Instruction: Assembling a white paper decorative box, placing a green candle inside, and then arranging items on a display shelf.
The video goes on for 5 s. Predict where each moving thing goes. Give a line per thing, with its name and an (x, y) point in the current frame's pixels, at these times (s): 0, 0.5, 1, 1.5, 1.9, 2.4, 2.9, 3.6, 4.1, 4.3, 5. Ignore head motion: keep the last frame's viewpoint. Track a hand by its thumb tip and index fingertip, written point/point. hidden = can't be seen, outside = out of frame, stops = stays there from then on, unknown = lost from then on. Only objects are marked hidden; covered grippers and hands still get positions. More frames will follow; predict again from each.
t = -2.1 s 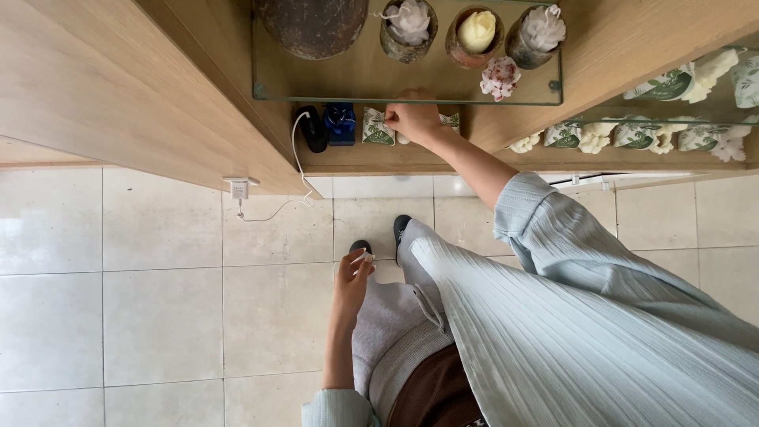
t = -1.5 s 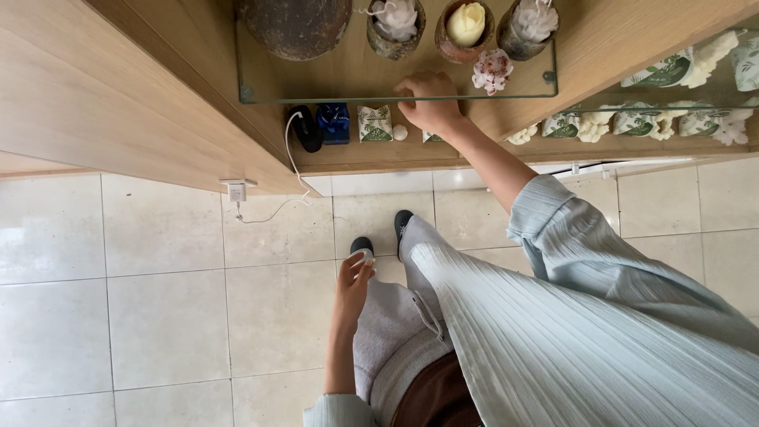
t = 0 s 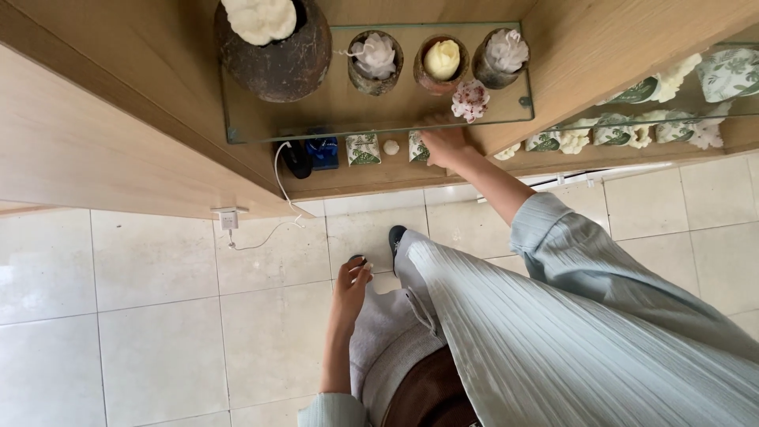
small round white candle: (391, 147) (391, 147) (391, 147) (376, 163) (380, 177) (462, 201) (448, 151) (415, 142) stops
left hand: (366, 265)/(362, 260) (365, 272)/(360, 265) (364, 277)/(358, 269) (361, 274)/(356, 267) (355, 285)/(350, 277) (396, 261)/(391, 250) (400, 272)/(393, 261) (393, 268)/(386, 258) (383, 273)/(376, 265) stops
right hand: (430, 165)/(417, 122) (428, 167)/(410, 135) (428, 160)/(404, 133) (382, 168)/(376, 150) (382, 188)/(379, 166) (422, 185)/(441, 147) (410, 147)/(433, 125) (419, 227)/(410, 208) (421, 179)/(410, 125) (429, 178)/(413, 127) (422, 150)/(427, 150)

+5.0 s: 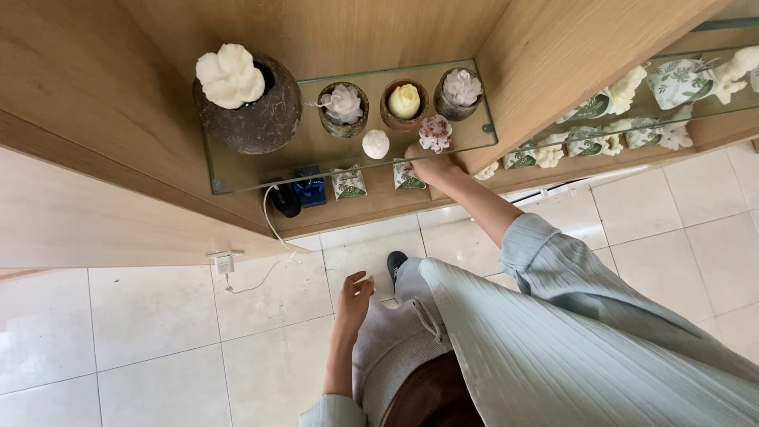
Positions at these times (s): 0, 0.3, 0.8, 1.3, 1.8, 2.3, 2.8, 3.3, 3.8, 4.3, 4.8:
green leaf-patterned gift box: (347, 183) (347, 183) (347, 183) (347, 183) (347, 183) (369, 160) (376, 172) (372, 177) stops
green leaf-patterned gift box: (409, 176) (412, 169) (418, 160) (418, 161) (419, 157) (441, 151) hidden hidden hidden hidden hidden
right hand: (411, 167)/(416, 166) (416, 156)/(417, 159) (426, 150)/(423, 150) (429, 151)/(422, 150) (421, 153)/(411, 140) (381, 152)/(382, 148) (388, 164)/(388, 159) (383, 172)/(385, 168) (381, 175)/(384, 172) (380, 179)/(384, 173) (377, 183)/(378, 172)

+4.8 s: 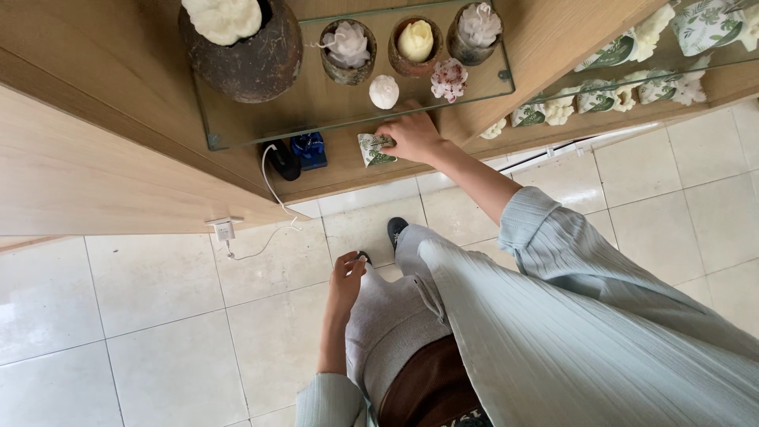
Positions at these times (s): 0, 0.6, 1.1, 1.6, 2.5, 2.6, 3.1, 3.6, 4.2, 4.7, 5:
green leaf-patterned gift box: (376, 148) (384, 144) (394, 138) (393, 136) (395, 136) (395, 134) (397, 130) (362, 160) stops
green leaf-patterned gift box: hidden (423, 130) (431, 131) (430, 128) (431, 124) (430, 123) (429, 123) (407, 146) stops
blue gift box: (308, 151) (308, 151) (308, 151) (308, 151) (308, 151) (308, 151) (308, 151) (308, 151) (329, 157) (334, 150) (336, 147)
left hand: (362, 259)/(356, 253) (380, 213)/(369, 203) (384, 165)/(385, 117) (380, 162)/(384, 122) (379, 163)/(377, 123) (380, 163)/(377, 124) (381, 165)/(374, 122) (358, 237)/(336, 199) (339, 264)/(314, 234) stops
right hand: (380, 149)/(381, 137) (432, 125)/(424, 120) (438, 134)/(428, 128) (436, 130)/(427, 125) (434, 129)/(424, 124) (435, 131)/(424, 125) (433, 130)/(420, 119) (343, 150)/(323, 125) (322, 169)/(323, 142) (320, 152)/(351, 143) (321, 149)/(355, 142)

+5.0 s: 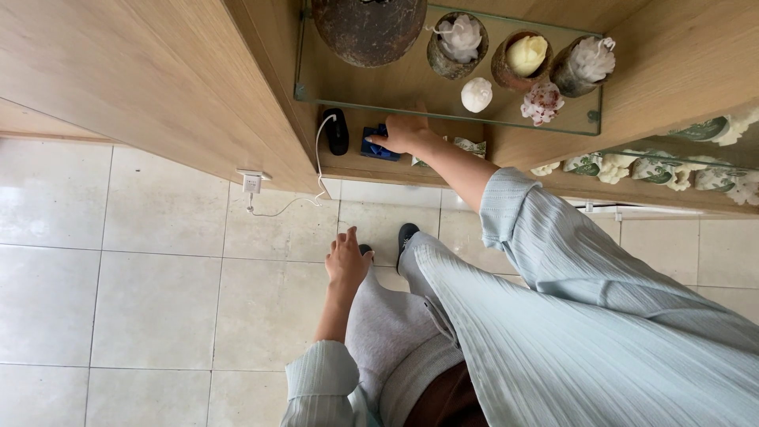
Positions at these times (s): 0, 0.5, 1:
blue gift box: (381, 142) (391, 146) (351, 148)
left hand: (371, 255)/(352, 228) (373, 260)/(356, 233) (392, 288)/(377, 264)
right hand: (368, 143)/(400, 139) (377, 146)/(413, 144) (382, 237)/(379, 230)

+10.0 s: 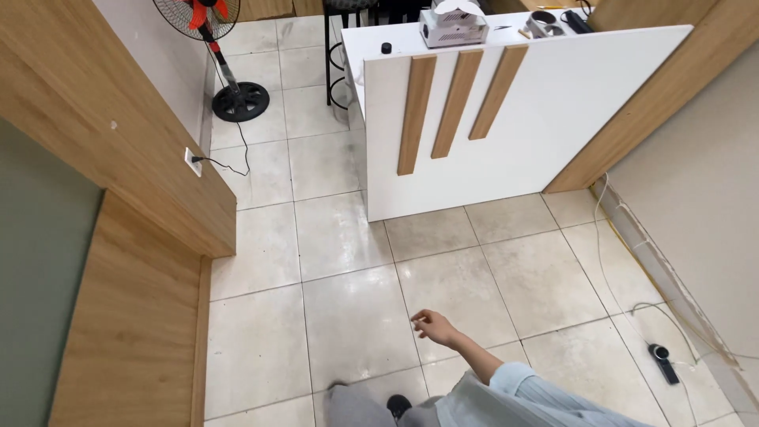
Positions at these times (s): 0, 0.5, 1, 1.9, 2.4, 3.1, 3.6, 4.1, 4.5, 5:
white four-petal paper box cutout: (457, 7) (457, 7) (457, 7) (457, 7) outside outside outside outside outside outside
right hand: (414, 323)/(413, 321) (383, 193)/(381, 195) (360, 60)/(361, 63) outside outside outside outside outside outside outside

